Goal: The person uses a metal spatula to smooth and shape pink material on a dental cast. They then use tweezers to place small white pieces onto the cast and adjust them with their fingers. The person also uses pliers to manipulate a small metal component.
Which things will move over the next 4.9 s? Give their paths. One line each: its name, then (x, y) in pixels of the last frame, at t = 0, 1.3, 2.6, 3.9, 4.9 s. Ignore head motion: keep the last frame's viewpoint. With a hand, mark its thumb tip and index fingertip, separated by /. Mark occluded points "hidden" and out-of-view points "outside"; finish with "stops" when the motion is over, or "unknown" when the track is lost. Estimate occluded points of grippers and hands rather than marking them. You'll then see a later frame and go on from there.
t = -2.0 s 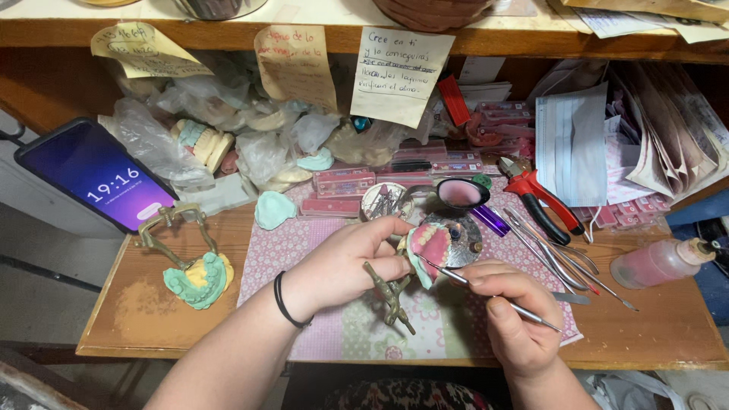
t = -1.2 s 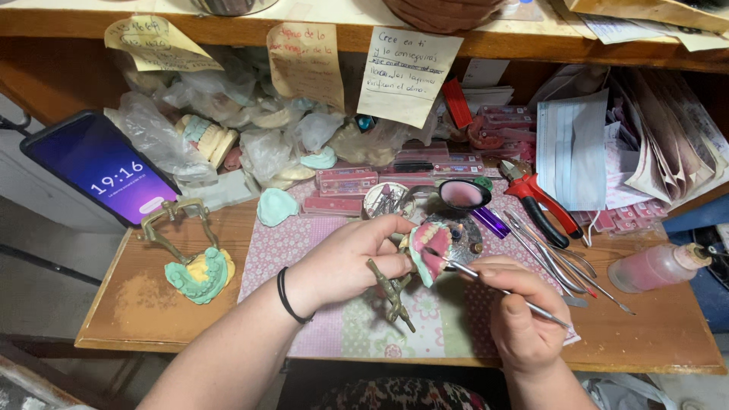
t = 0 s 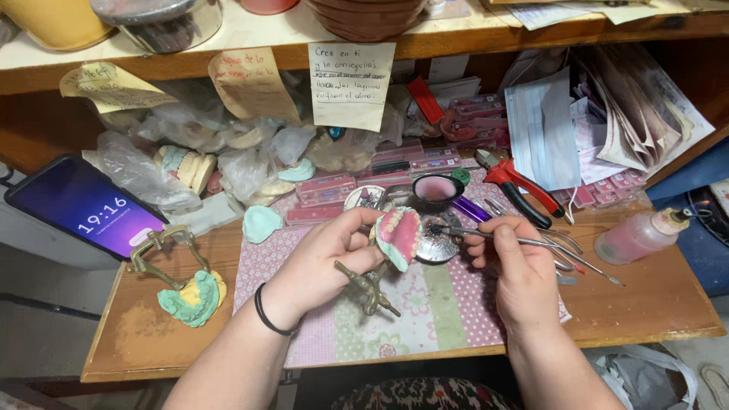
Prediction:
dental cast with pink wax denture on brass mount: (396, 236) (393, 232) (394, 227) (396, 231) (368, 196)
metal wax spatula: (501, 237) (470, 287) (474, 288) (466, 277) (542, 226)
left hand: (379, 254)/(391, 221) (375, 249)/(379, 224) (375, 246)/(386, 224) (376, 251)/(388, 231) (357, 223)/(357, 194)
right hand: (502, 226)/(484, 228) (469, 291)/(453, 279) (484, 303)/(463, 282) (468, 286)/(449, 270) (547, 245)/(527, 211)

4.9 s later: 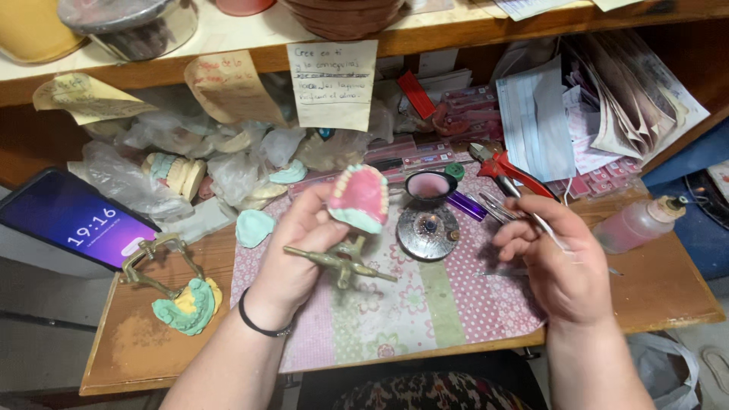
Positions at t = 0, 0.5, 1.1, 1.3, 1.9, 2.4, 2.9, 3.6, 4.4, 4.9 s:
dental cast with pink wax denture on brass mount: (359, 198) (272, 188) (167, 322) (99, 360) outside (99, 395) (158, 350) (265, 304) (367, 290) (361, 293)
metal wax spatula: (538, 220) (483, 240) stops
left hand: (349, 226)/(348, 196) (273, 227)/(256, 188) (187, 354)/(153, 310) (129, 391)/(78, 339) outside outside/(79, 382) (178, 383)/(166, 332) (284, 339)/(259, 277) (351, 309)/(359, 268) (332, 305)/(324, 269)
right hand: (544, 240)/(522, 205) (495, 248)/(482, 235) (358, 387)/(364, 290) outside/(261, 372) (285, 394)/(265, 311) (262, 356)/(244, 279) (290, 290)/(290, 279) (325, 240)/(296, 215) (525, 244)/(522, 232) (521, 239)/(521, 220)

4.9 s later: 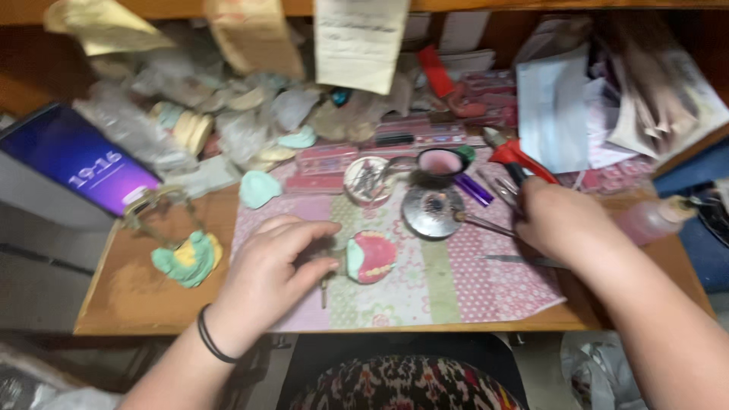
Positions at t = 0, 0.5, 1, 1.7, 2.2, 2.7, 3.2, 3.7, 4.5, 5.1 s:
dental cast with pink wax denture on brass mount: (369, 257) (367, 257) (361, 257) (356, 255) (353, 257) (353, 258) (358, 252) (356, 248) (356, 248) (364, 245)
thin double-ended metal carver: (509, 196) (515, 253) (488, 253) (417, 210) (384, 196) (372, 199) (472, 247) (479, 247) (474, 236) (423, 201)
left hand: (340, 266)/(335, 231) (378, 295)/(365, 268) (363, 290)/(360, 265) (369, 281)/(356, 266) (367, 278)/(353, 266) (369, 280)/(351, 266) (366, 281)/(364, 264) (370, 271)/(368, 277) (253, 219)/(248, 231) (375, 272)/(366, 257)
right hand: (530, 226)/(532, 207) (464, 258)/(484, 250) (440, 258)/(455, 253) (388, 247)/(392, 226) (372, 246)/(369, 236) (367, 249)/(368, 242) (426, 255)/(437, 251) (434, 253)/(447, 251) (425, 247)/(431, 242) (393, 236)/(395, 221)

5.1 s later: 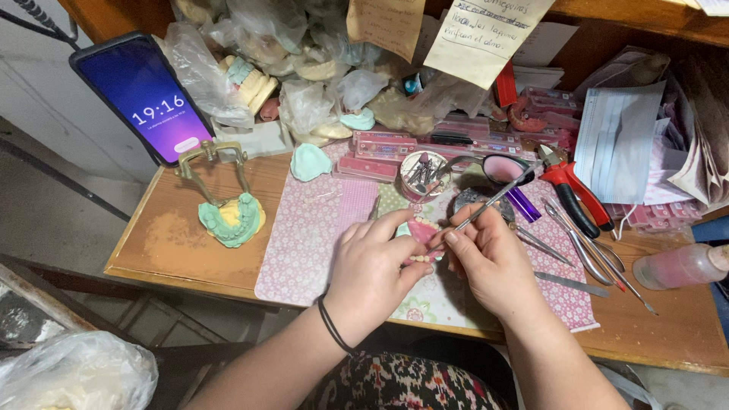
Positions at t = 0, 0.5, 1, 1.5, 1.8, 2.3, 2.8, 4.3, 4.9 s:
metal wax spatula: (543, 247) (543, 247) (543, 247) (543, 247) (543, 247) (543, 247) (538, 240) (578, 262) (563, 253)
thin double-ended metal carver: (485, 206) (451, 189) (562, 267) (596, 266) (593, 230) hidden hidden hidden hidden
left hand: (426, 267)/(419, 252) (426, 269)/(416, 254) (427, 266)/(435, 250) (414, 235)/(413, 246) (318, 204)/(307, 192) (306, 210)/(294, 200) (309, 213)/(299, 200) (300, 187)/(294, 196) (418, 278)/(419, 250)
right hand: (446, 236)/(450, 221) (430, 234)/(430, 227) (500, 255)/(514, 255) (559, 269)/(566, 263) (611, 255)/(611, 249) (566, 249)/(568, 246) (558, 259)/(558, 258) (540, 267)/(564, 244) (544, 249)/(539, 246)

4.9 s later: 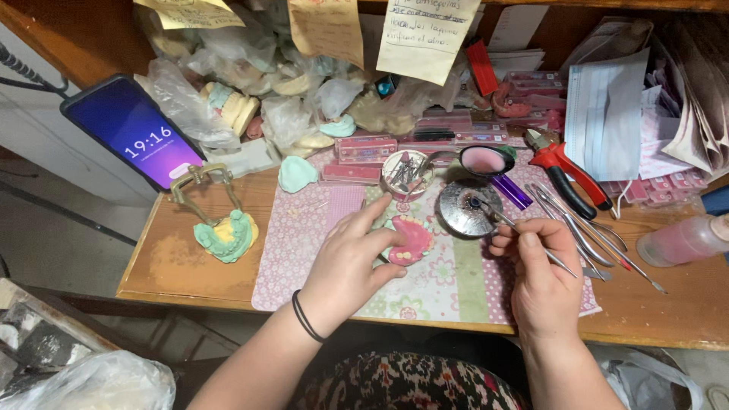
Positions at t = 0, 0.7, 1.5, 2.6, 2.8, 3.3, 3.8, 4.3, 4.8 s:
metal wax spatula: (527, 237) (525, 265) (445, 311) (445, 302) (450, 314) (449, 313) (439, 307) (436, 295) (443, 300)
right hand: (527, 235)/(522, 231) (510, 259)/(504, 228) (437, 303)/(433, 291) (442, 303)/(440, 292) (442, 304)/(441, 295) (440, 304)/(438, 293) (432, 298)/(429, 293) (430, 299)/(431, 287) (435, 301)/(435, 293)

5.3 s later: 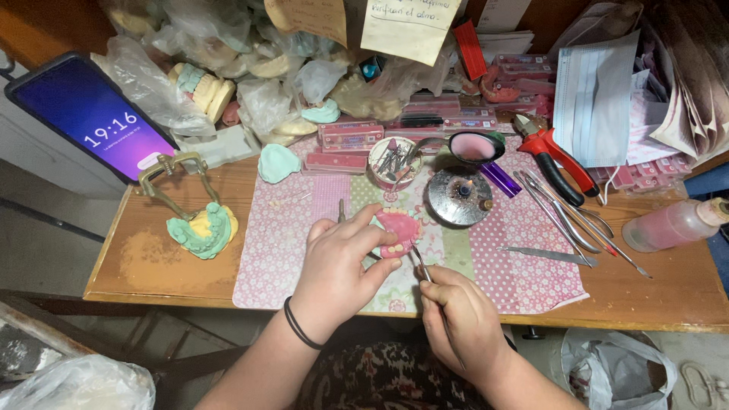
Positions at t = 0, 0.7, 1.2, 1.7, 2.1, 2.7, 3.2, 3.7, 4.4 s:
dental cast with pink wax denture on brass mount: (396, 232) (395, 233) (395, 234) (392, 232) (393, 234) (371, 217) (362, 213) (363, 216) (394, 234)
metal wax spatula: (433, 294) (432, 287) (464, 272) (451, 258) (527, 162) (523, 217) (532, 227) stops
left hand: (399, 262)/(391, 247) (397, 262)/(391, 249) (396, 263)/(390, 248) (392, 265)/(389, 244) (395, 264)/(389, 248) (378, 250)/(368, 226) (372, 248)/(352, 216) (373, 251)/(353, 221) (393, 265)/(381, 238)
right hand: (427, 297)/(427, 290) (426, 291)/(423, 277) (429, 274)/(436, 256) (423, 236)/(429, 244) (515, 145)/(515, 153) (533, 225)/(527, 221) (449, 242)/(440, 232) (416, 257)/(410, 255) (514, 137)/(496, 129)

